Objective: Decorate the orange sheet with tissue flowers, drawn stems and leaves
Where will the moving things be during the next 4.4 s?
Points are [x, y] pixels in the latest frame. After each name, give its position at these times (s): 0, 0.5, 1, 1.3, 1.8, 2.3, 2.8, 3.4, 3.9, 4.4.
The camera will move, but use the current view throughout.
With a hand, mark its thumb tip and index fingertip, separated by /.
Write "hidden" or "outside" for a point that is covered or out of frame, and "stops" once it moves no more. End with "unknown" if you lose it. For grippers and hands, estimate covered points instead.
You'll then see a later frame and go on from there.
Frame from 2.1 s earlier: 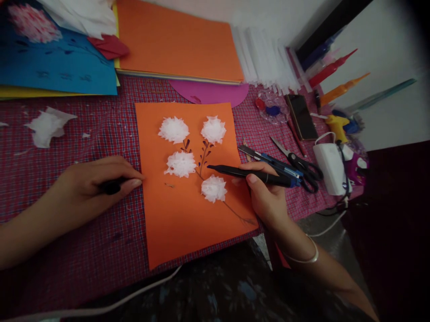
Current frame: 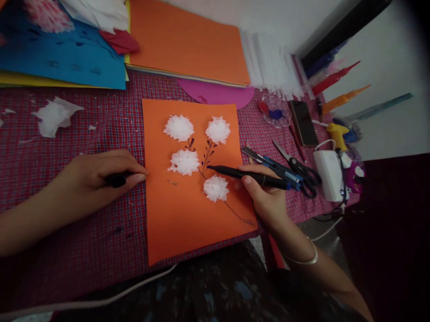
black marker pen with blue end: [253, 177] [251, 179] [245, 173] [244, 173] [335, 133] [308, 116] [248, 159] [235, 156] [295, 129] [304, 116]
black marker cap: [117, 180] [116, 180] [117, 180] [117, 179] [114, 179] [111, 179] [118, 179] [118, 180] [109, 177] [102, 174]
right hand: [242, 178]/[241, 170] [244, 176]/[241, 171] [236, 171]/[232, 167] [233, 172]/[230, 169] [332, 123]/[328, 126] [306, 107]/[310, 111] [243, 158]/[243, 155] [227, 158]/[227, 156] [300, 123]/[293, 123] [299, 107]/[305, 109]

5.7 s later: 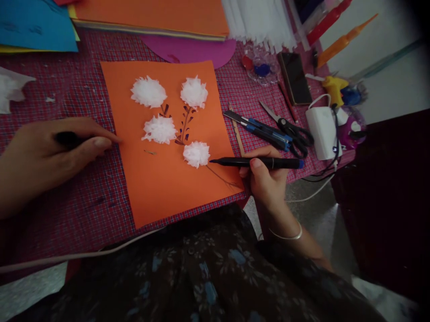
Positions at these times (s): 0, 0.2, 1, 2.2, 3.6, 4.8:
black marker pen with blue end: [257, 162] [256, 162] [263, 171] [306, 64] [264, 180] [321, 86]
right hand: [251, 158]/[246, 157] [248, 157]/[245, 157] [255, 168]/[251, 165] [307, 44]/[300, 61] [256, 175]/[255, 175] [314, 77]/[309, 81]

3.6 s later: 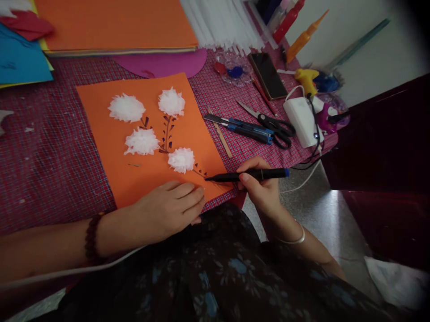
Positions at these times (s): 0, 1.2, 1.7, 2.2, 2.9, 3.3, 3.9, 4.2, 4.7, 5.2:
black marker pen with blue end: [249, 175] [284, 81] [256, 171] [264, 162] [265, 60] [272, 65] [222, 146] [222, 145] [293, 57] [261, 70]
left hand: [201, 214]/[204, 202] [192, 203]/[205, 201] [193, 203]/[206, 201] [192, 204]/[206, 201] [191, 204]/[206, 200] [193, 209]/[202, 204] [195, 215]/[200, 208] [195, 216]/[202, 208] [190, 213]/[202, 208] [194, 212]/[201, 208]
right hand: [240, 172]/[240, 171] [275, 73]/[273, 77] [250, 169]/[247, 167] [268, 157]/[260, 162] [255, 53]/[258, 59] [260, 63]/[263, 66] [215, 150]/[213, 148] [211, 152]/[213, 150] [295, 43]/[293, 55] [254, 62]/[259, 62]

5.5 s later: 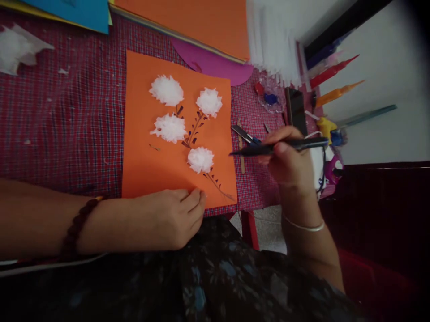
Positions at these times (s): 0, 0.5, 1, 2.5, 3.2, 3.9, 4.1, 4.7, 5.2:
black marker pen with blue end: [279, 148] [248, 164] [296, 149] [254, 178] [297, 181] [235, 262] [174, 260] [141, 298] [228, 192]
black marker cap: hidden hidden hidden hidden [188, 179] [177, 262] [96, 293] [159, 221] [202, 171]
left hand: [194, 219]/[201, 211] [196, 218]/[202, 211] [193, 217]/[200, 213] [196, 215]/[199, 213] [201, 197]/[201, 195] [170, 275]/[182, 245] [129, 287]/[143, 265] unknown
right hand: [279, 141]/[276, 141] [238, 168]/[237, 165] [297, 143]/[285, 148] [243, 181]/[242, 179] [295, 176]/[280, 171] [216, 299]/[201, 251] outside/[137, 273] outside/[128, 313] [236, 218]/[222, 200]

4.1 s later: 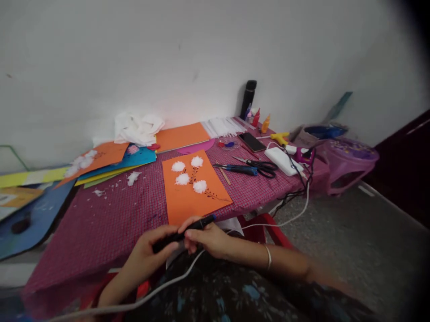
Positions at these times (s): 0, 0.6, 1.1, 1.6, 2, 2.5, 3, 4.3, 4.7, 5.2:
black marker pen with blue end: [195, 226] [189, 274] [212, 189] [242, 154] stops
black marker cap: [166, 241] [183, 205] [194, 182] hidden hidden hidden hidden hidden hidden hidden
orange sheet with four white tissue flowers: [192, 184] [192, 184] [192, 184] [192, 184] [195, 182] [171, 162] [174, 154] [171, 141] [163, 138] [170, 143]
right hand: [185, 236]/[180, 233] [194, 301]/[183, 290] [221, 200]/[213, 197] [232, 167]/[228, 166] [220, 186]/[216, 188] [197, 152]/[195, 150] [193, 153]/[192, 152] [195, 153]/[195, 152] [199, 149]/[194, 153] [196, 152]/[194, 153]

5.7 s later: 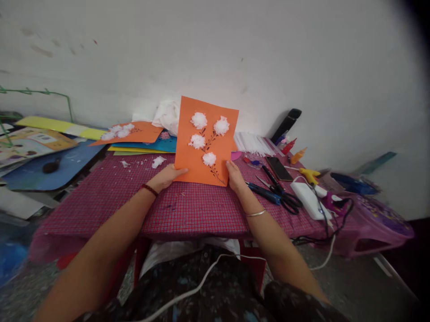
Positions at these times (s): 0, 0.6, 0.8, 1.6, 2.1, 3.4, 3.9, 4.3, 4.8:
orange sheet with four white tissue flowers: [205, 144] [206, 150] [203, 150] [188, 140] [191, 145] [195, 158] [197, 155] stops
black-handled scissors: [281, 194] [281, 194] [281, 194] [281, 194] [277, 191] hidden [268, 175] [265, 171] [268, 169]
left hand: [191, 171]/[192, 166] [189, 168]/[190, 163] [183, 161]/[185, 158] [179, 157]/[177, 153] [177, 160]/[176, 155] [176, 163]/[176, 161] stops
right hand: [224, 160]/[221, 159] [222, 161]/[220, 160] [221, 163]/[219, 162] [252, 178]/[249, 175] [274, 190]/[269, 186] unknown

